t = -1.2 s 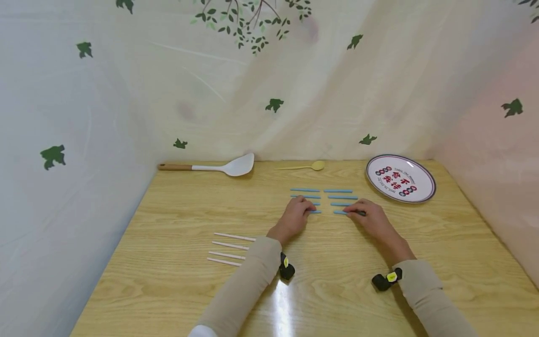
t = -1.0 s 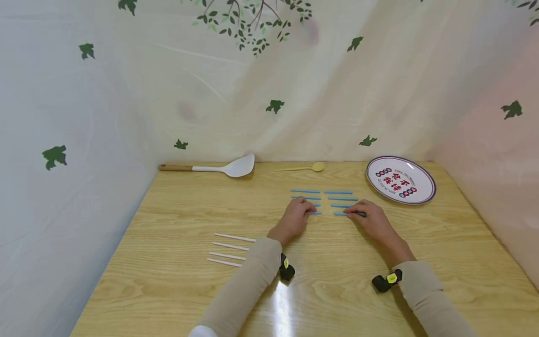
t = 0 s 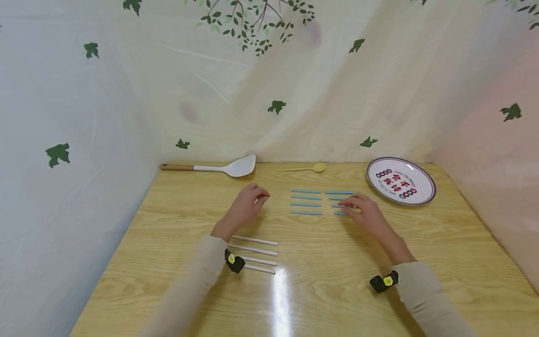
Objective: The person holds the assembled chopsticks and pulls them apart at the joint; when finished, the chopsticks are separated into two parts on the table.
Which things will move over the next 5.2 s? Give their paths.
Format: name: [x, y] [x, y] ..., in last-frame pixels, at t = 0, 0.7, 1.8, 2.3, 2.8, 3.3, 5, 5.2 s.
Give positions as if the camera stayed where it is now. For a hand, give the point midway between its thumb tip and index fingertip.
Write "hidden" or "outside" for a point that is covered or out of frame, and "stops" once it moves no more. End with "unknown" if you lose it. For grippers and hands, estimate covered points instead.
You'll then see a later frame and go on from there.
white chopstick tip half: [238, 237] [238, 237] [235, 235] [245, 231] [255, 223] [259, 223] [211, 207] [218, 207]
white chopstick handle half: [263, 242] [263, 242] [259, 242] [267, 233] [278, 225] [282, 225] [349, 211] [358, 212]
left hand: [269, 197] [232, 218] [242, 236] [249, 229] [264, 225] [268, 224] [218, 207] [222, 207]
right hand: [340, 207] [295, 223] [268, 243] [270, 233] [273, 226] [278, 225] [346, 210] [357, 212]

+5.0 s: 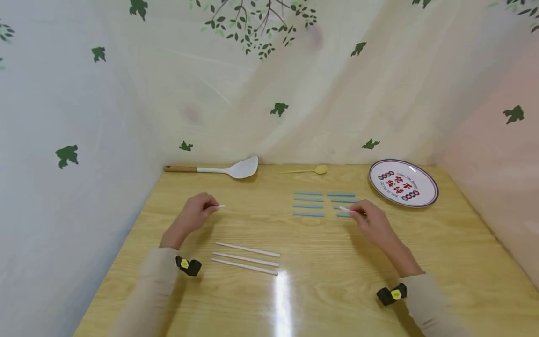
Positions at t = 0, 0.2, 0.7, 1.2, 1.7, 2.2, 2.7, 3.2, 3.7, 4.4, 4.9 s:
white chopstick tip half: [215, 208] [221, 207] [279, 216] [313, 220] [314, 220] [318, 220] [319, 221] [314, 224] stops
white chopstick handle half: [351, 212] [360, 213] [360, 221] [355, 225] stops
left hand: [221, 208] [225, 208] [279, 215] [312, 221] [318, 221] [319, 220] [319, 220] [310, 216] [261, 215] [239, 243] [241, 247]
right hand: [348, 211] [359, 213] [357, 220] [354, 224] [351, 224] [351, 222] [351, 222] [352, 218] [328, 217] [279, 239] [272, 254]

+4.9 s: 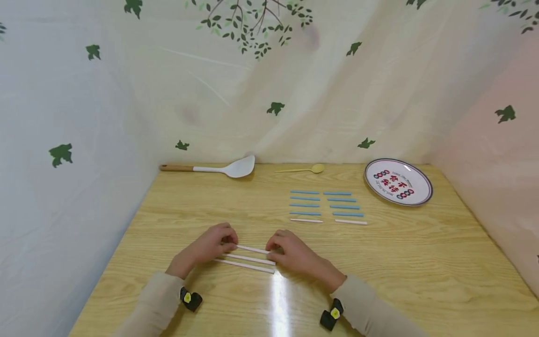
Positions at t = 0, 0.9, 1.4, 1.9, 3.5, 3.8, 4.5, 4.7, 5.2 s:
white chopstick tip half: [237, 246] [252, 229] [260, 228] [264, 225] [274, 225] [213, 202] [284, 225] [301, 229] [312, 229]
white chopstick handle half: [261, 251] [275, 232] [282, 230] [286, 227] [296, 229] [356, 216] [361, 227] [355, 230] [351, 232]
left hand: [238, 247] [258, 231] [268, 229] [271, 225] [279, 225] [220, 203] [286, 224] [302, 228] [314, 229]
right hand: [268, 253] [272, 233] [277, 231] [282, 230] [296, 231] [353, 217] [363, 227] [355, 230] [350, 231]

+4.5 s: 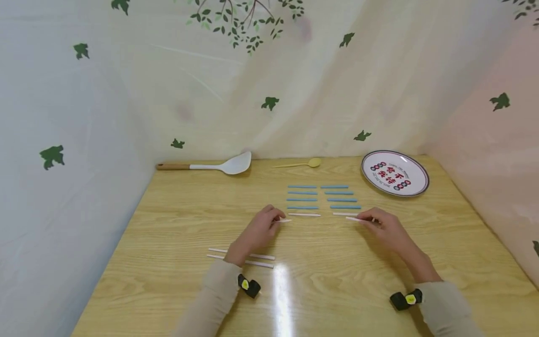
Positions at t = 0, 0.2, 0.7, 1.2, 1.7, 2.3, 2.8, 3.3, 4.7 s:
white chopstick tip half: [281, 221] [298, 224] [308, 224] [310, 224] [310, 225] [304, 224] stops
white chopstick handle half: [359, 220] [352, 224] stops
white chopstick tip half: [219, 250] [219, 250] [219, 250] [219, 250] [219, 250] [219, 250] [219, 250] [230, 252] [254, 227]
white chopstick handle half: [262, 256] [262, 256] [262, 256] [262, 256] [262, 256] [262, 256] [262, 256] [258, 255] [281, 228]
left hand: [283, 219] [300, 224] [311, 224] [313, 223] [312, 223] [273, 216] [239, 229] [235, 251] [266, 227]
right hand: [360, 220] [353, 224] [348, 225] [349, 224] [349, 223] [327, 217] [287, 234] [267, 256] [275, 228]

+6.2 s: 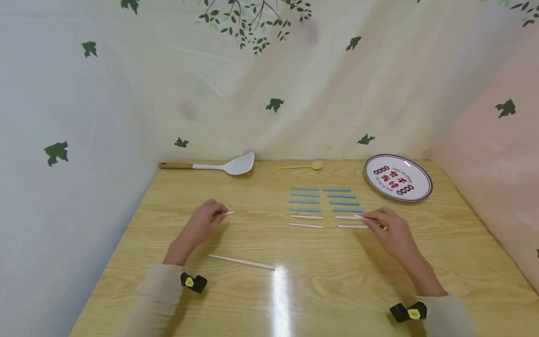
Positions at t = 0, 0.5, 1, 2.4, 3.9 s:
white chopstick tip half: [224, 214] [279, 228] [310, 237] stops
white chopstick handle half: [366, 218] [363, 231] [355, 237] hidden [356, 236]
left hand: [229, 215] [281, 228] [310, 235] [294, 229] [228, 256]
right hand: [363, 219] [363, 231] [356, 236] [340, 229] [265, 264]

